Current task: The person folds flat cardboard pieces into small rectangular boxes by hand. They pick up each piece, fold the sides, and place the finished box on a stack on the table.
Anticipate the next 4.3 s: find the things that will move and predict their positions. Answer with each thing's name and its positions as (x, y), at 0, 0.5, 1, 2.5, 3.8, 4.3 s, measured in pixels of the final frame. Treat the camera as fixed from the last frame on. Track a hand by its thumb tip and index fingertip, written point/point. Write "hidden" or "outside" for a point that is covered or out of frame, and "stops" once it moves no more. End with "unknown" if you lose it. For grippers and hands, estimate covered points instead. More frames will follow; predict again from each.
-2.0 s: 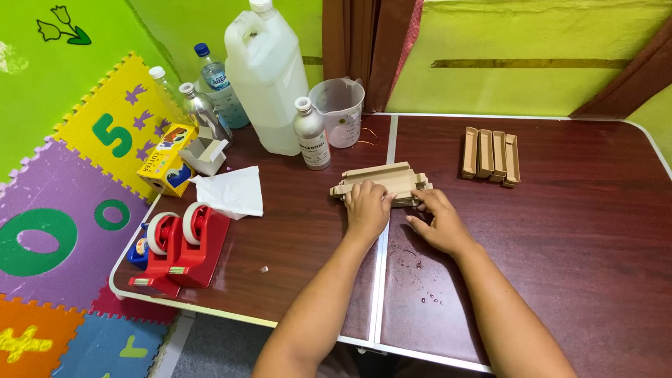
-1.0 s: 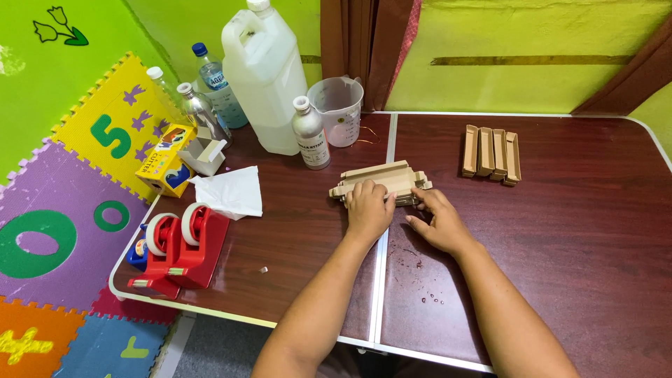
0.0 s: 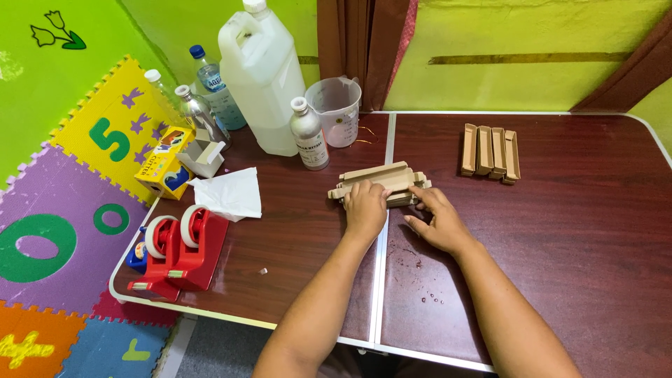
brown cardboard box blank: (380, 181) (379, 178) (380, 179) (416, 197) stops
left hand: (390, 192)/(381, 195) (390, 192)/(382, 194) (393, 195)/(383, 194) (399, 199)/(406, 197) (411, 202)/(399, 186) (416, 201)/(410, 205)
right hand: (409, 220)/(409, 187) (407, 223)/(403, 193) (408, 223)/(403, 195) (415, 208)/(414, 196) stops

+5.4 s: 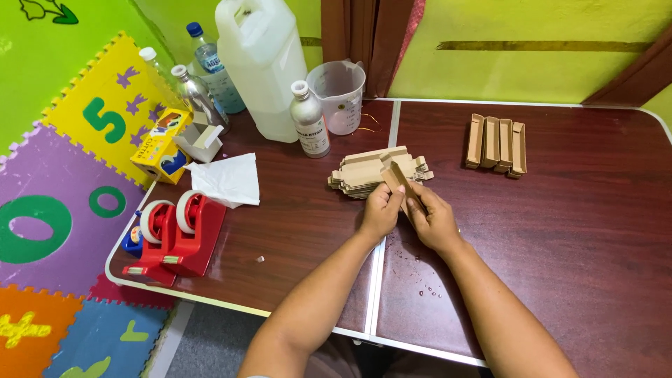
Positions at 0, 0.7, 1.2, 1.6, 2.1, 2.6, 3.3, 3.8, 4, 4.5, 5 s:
left hand: (402, 186)/(403, 197) (404, 188)/(404, 198) (398, 185)/(401, 198) (388, 180)/(393, 193) (401, 188)/(399, 188) (401, 189)/(401, 184) (396, 186)/(399, 185) (394, 182)/(398, 188) (397, 184)/(400, 187) (396, 182)/(399, 185) (393, 189)/(390, 183)

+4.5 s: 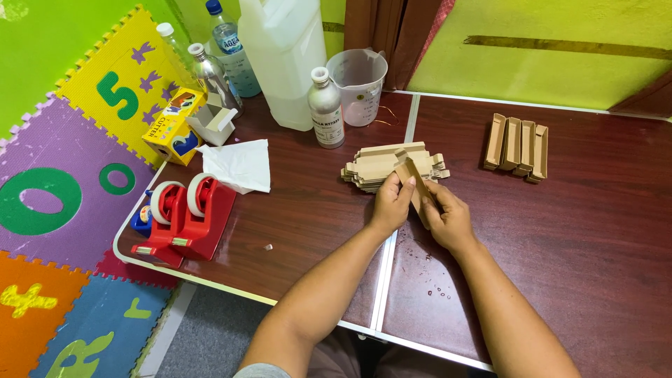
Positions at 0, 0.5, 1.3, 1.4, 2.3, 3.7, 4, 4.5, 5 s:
brown cardboard box blank: (416, 186) (411, 187) (409, 191) (409, 192) (411, 189) (411, 186) (408, 184) (405, 179) (398, 169)
left hand: (413, 177)/(415, 181) (408, 184)/(406, 178) (404, 181)/(403, 181) (403, 179)/(402, 179) (405, 174)/(414, 177) (409, 176)/(411, 175) (401, 173)/(401, 171) (405, 172)/(403, 163) (392, 165)/(397, 159)
right hand: (425, 200)/(421, 184) (421, 203)/(415, 185) (412, 221)/(409, 183) (416, 219)/(410, 184) (422, 206)/(415, 182) (422, 198)/(420, 179) (418, 202)/(419, 193) stops

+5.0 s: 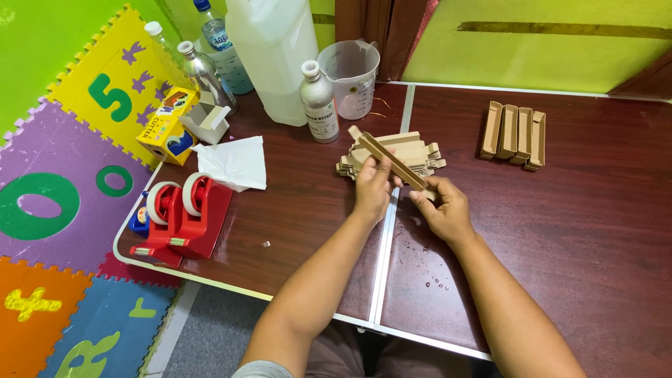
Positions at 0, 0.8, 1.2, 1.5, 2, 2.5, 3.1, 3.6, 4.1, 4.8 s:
brown cardboard box blank: (392, 162) (389, 161) (390, 161) (392, 161) (395, 163) (395, 163) (392, 160) (394, 158) (400, 158) (432, 185)
left hand: (385, 157)/(391, 152) (378, 153)/(388, 150) (381, 153)/(391, 149) (385, 154)/(393, 151) (391, 157)/(397, 154) (390, 157)/(396, 154) (388, 156)/(395, 154) (395, 158)/(403, 157) (398, 160)/(409, 160) (428, 183)/(433, 190)
right hand: (413, 195)/(420, 183) (413, 195)/(419, 186) (417, 195)/(419, 188) (419, 194)/(419, 191) (426, 195)/(426, 191) (422, 196)/(425, 188) (416, 193)/(434, 178) (415, 190)/(416, 188) (409, 197)/(411, 200) (448, 175)/(459, 159)

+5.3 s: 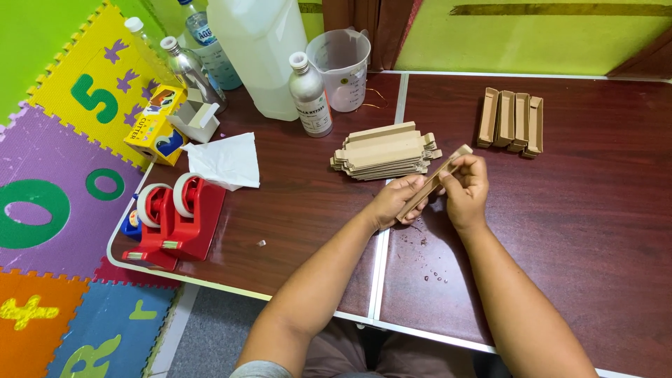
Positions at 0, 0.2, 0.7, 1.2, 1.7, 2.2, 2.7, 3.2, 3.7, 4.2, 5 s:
brown cardboard box blank: (430, 185) (431, 185) (432, 183) (430, 182) (425, 185) (423, 187) (424, 186) (431, 185) (436, 181) (417, 180) (391, 162)
left hand: (422, 179)/(431, 185) (423, 176)/(431, 184) (424, 177)/(431, 182) (424, 180)/(433, 173) (421, 179)/(431, 172) (422, 180)/(431, 173) (423, 178)/(432, 173) (422, 179)/(432, 174) (434, 203)/(437, 171) (435, 192)/(432, 165) (403, 158)/(401, 154)
right hand: (445, 170)/(457, 160) (437, 174)/(460, 156) (438, 173)/(467, 154) (457, 167)/(463, 163) (448, 168)/(464, 154) (444, 169)/(458, 161) (444, 169)/(455, 160) (445, 173)/(455, 163) (446, 169)/(456, 154) (435, 172)/(447, 158) (412, 187)/(422, 164)

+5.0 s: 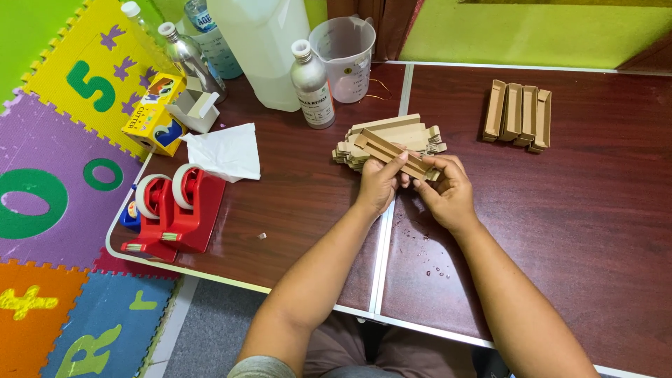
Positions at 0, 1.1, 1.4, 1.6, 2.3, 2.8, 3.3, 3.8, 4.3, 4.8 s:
brown cardboard box blank: (396, 155) (404, 159) (401, 159) (397, 162) (399, 167) (409, 165) (410, 170) (415, 170) (414, 168) (408, 172)
left hand: (409, 152)/(406, 147) (400, 154)/(404, 155) (401, 157)/(405, 152) (389, 153)/(399, 149) (382, 151)/(370, 133) (374, 142)/(382, 126) (380, 143)/(380, 130) (389, 146)/(388, 135) (385, 147)/(390, 135) (378, 154)/(386, 141)
right hand: (417, 181)/(427, 158) (422, 176)/(423, 166) (420, 177)/(418, 170) (418, 179)/(416, 172) (416, 182)/(414, 173) (424, 181)/(424, 169) (424, 183)/(422, 171) (430, 183)/(427, 171) (433, 179)/(430, 169) (428, 182)/(421, 175)

